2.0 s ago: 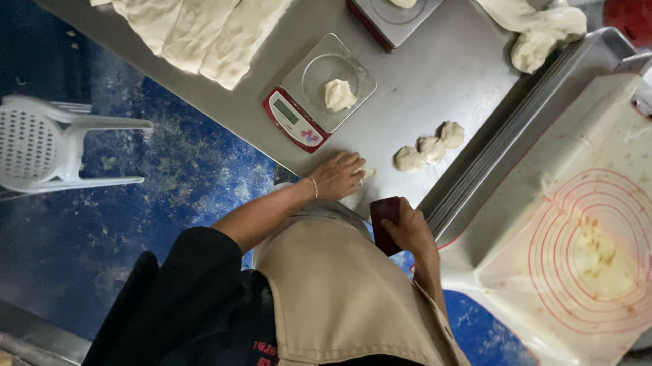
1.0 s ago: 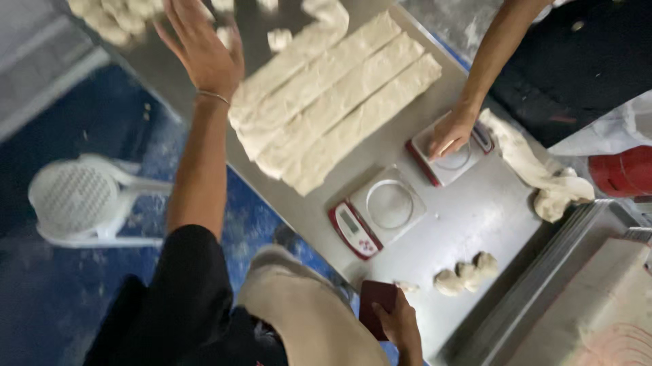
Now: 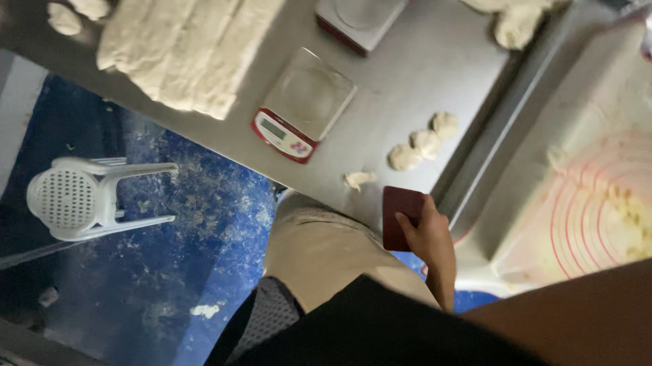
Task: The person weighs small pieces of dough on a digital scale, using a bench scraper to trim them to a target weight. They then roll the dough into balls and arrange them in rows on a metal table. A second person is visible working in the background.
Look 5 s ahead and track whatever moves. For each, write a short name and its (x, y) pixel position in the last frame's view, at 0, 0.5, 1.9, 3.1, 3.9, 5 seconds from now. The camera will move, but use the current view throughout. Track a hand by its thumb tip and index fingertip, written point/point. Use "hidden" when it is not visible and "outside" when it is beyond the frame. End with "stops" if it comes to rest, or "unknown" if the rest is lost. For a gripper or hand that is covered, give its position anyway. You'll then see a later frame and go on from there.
dark red bench scraper: (401, 218) (403, 227) (360, 195) (399, 187) stops
dough ball: (426, 143) (426, 143) (426, 143) (426, 143) (426, 143) (321, 101)
left hand: (350, 129)/(331, 100) (375, 152)/(363, 119) (349, 183)/(353, 181) (329, 186)/(329, 194) (177, 174)/(185, 174) (288, 193)/(291, 187)
right hand: (398, 215)/(415, 200) (399, 225)/(412, 209) (356, 191)/(376, 185) (328, 197)/(333, 187) outside (326, 147)/(330, 127)

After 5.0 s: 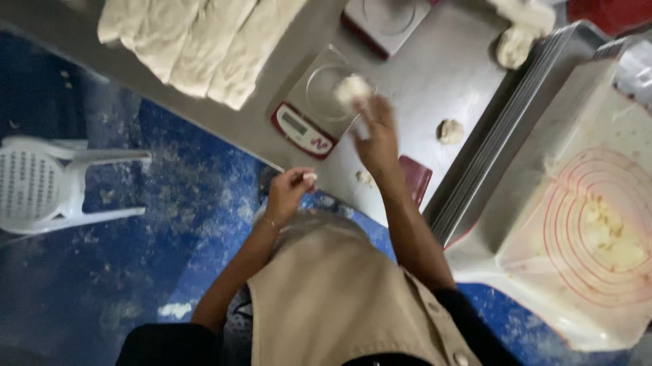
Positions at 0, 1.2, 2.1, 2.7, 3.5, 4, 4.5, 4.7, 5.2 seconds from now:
dough ball: (351, 90) (338, 88) (338, 88) (336, 87) (304, 104) outside outside outside hidden
left hand: (311, 177)/(313, 172) (281, 144)/(282, 143) (365, 180)/(366, 173) (352, 120)/(339, 93) (236, 42)/(269, 47) outside outside outside outside
right hand: (359, 135)/(367, 116) (350, 113)/(357, 108) (373, 182)/(368, 181) (361, 184)/(368, 167) (284, 81)/(302, 53) outside outside outside outside

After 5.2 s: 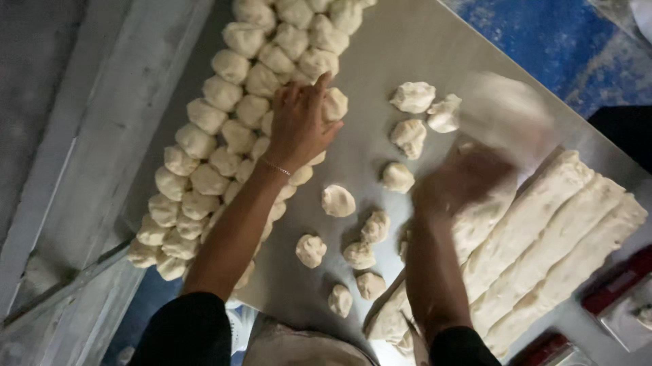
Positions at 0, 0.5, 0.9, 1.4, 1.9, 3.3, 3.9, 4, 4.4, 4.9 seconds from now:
dough ball: (413, 97) (447, 55) (370, 58) hidden hidden hidden hidden hidden hidden hidden
dough ball: (409, 137) (409, 137) (409, 137) (383, 30) (363, 28) hidden hidden hidden hidden hidden
dough ball: (444, 113) (444, 113) (447, 118) (506, 103) (506, 103) hidden hidden hidden hidden hidden
dough ball: (428, 196) (428, 196) (428, 196) (428, 196) (428, 196) (425, 193) (429, 282) (382, 293) hidden hidden
dough ball: (311, 250) (311, 250) (311, 250) (311, 250) (311, 250) (311, 250) (343, 210) (318, 261) outside (239, 303)
left hand: (340, 120)/(331, 71) (358, 84)/(358, 62) (363, 75)/(367, 36) (356, 73)/(360, 41) (377, 53)/(386, 22) (440, 75)/(442, 25) (333, 247)/(330, 226) (296, 298)/(305, 277) outside (256, 365)/(247, 340)
right hand: (383, 136)/(403, 111) (465, 90)/(456, 77) (415, 115)/(425, 101) (391, 75)/(414, 47) (507, 76)/(532, 54) (416, 219)/(433, 185) (440, 291)/(422, 267) (390, 300)/(378, 277) outside outside

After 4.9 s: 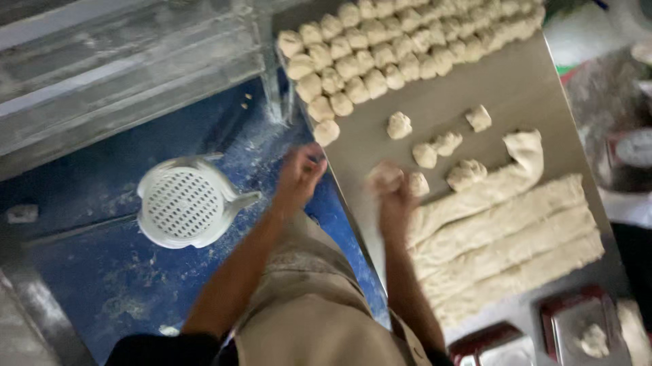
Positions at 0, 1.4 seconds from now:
dough ball: (385, 179) (366, 118)
left hand: (320, 165)/(314, 151) (371, 118)/(377, 95)
right hand: (386, 180)/(390, 169) (408, 158)/(424, 144)

